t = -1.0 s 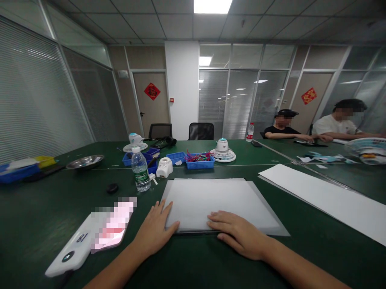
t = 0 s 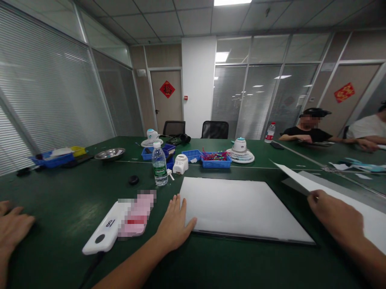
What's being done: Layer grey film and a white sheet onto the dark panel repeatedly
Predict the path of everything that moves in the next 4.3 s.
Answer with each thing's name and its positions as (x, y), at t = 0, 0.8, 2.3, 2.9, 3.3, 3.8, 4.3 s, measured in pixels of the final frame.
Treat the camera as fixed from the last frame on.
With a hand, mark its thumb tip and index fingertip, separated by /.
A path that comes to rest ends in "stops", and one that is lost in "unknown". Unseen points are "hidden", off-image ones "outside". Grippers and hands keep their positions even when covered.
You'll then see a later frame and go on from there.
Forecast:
white sheet: (313, 206) (239, 205) (236, 204) stops
translucent grey film: (332, 186) (332, 186) (334, 196) (261, 207) (241, 204) (239, 204) (235, 204)
left hand: (196, 219)/(185, 199) (186, 217)/(189, 200) (201, 236)/(192, 204) (202, 235)/(188, 197) (203, 237)/(196, 202) (203, 238)/(198, 210) (204, 237)/(199, 204)

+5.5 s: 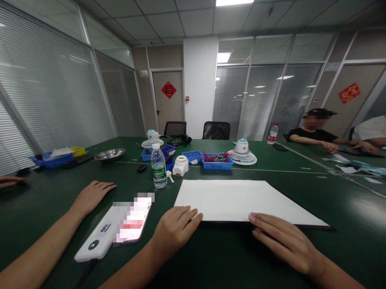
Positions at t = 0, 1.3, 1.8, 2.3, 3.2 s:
dark flat panel: (238, 204) hidden hidden (274, 240) (237, 211)
white sheet: (236, 201) hidden hidden outside outside
translucent grey film: (236, 201) hidden hidden outside (358, 205)
left hand: (194, 223)/(203, 218) (193, 224)/(195, 216) (193, 220)/(195, 211) (190, 218)/(199, 213) (197, 238)/(203, 214)

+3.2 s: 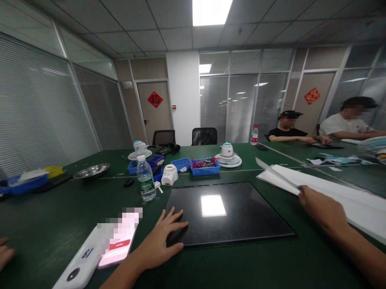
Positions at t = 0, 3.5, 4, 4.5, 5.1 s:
translucent grey film: hidden hidden (265, 202) (220, 209) (220, 210)
left hand: (184, 245)/(189, 221) (188, 250)/(177, 216) (188, 249)/(178, 215) (184, 247)/(171, 205) (175, 217)/(172, 206)

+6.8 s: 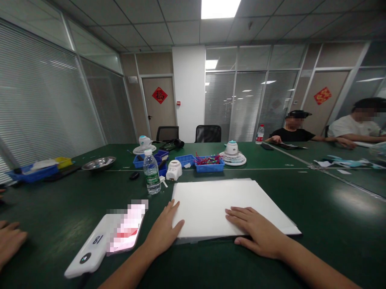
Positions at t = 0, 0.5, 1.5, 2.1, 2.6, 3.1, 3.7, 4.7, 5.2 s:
dark flat panel: hidden hidden (231, 201) (269, 211) (319, 209) (281, 215) (240, 223) (226, 212) (226, 212)
white sheet: (226, 207) (226, 207) (231, 196) (259, 202) hidden hidden (334, 194) stops
translucent grey film: (226, 208) (226, 207) (231, 198) (260, 200) hidden hidden (336, 196) (225, 206) (226, 209)
left hand: (183, 220)/(179, 203) (190, 227)/(188, 207) (174, 216)/(188, 207) (179, 212)/(180, 194) (180, 216)/(180, 199) (181, 211)/(181, 199) (197, 236)/(201, 215) (178, 206)/(178, 194) (181, 220)/(173, 194)
right hand: (239, 243)/(225, 217) (237, 240)/(229, 220) (256, 227)/(244, 223) (290, 219)/(277, 207) (339, 202)/(332, 193) unknown

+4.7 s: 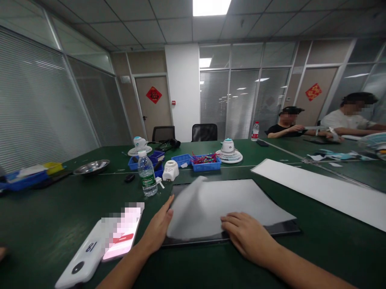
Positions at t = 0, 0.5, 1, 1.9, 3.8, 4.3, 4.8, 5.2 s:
white sheet: (320, 189) (320, 189) (320, 189) (320, 189) (224, 207) (221, 209) stops
translucent grey film: hidden hidden hidden hidden (317, 189) (326, 194) (232, 204) (222, 209)
translucent grey film: (320, 189) (320, 189) (291, 195) (226, 207) hidden hidden hidden hidden
left hand: (173, 208)/(174, 196) (178, 222)/(170, 196) (180, 221)/(180, 206) (173, 209)/(171, 197) (178, 221)/(179, 206) (177, 222)/(180, 207) (169, 208)/(170, 198) (173, 222)/(174, 201)
right hand: (232, 232)/(222, 229) (286, 191)/(287, 182) unknown

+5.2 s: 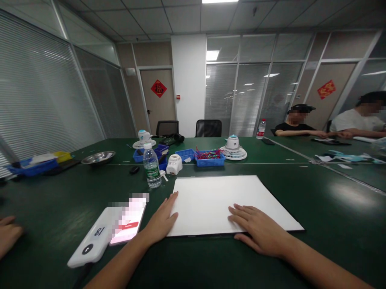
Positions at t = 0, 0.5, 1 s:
white sheet: (226, 203) (226, 203) (229, 193)
translucent grey film: (226, 203) (223, 201) (229, 193)
left hand: (177, 213)/(178, 194) (179, 213)/(184, 201) (177, 213)/(186, 196)
right hand: (238, 240)/(227, 220) (242, 237)/(232, 233) (254, 227)/(247, 226)

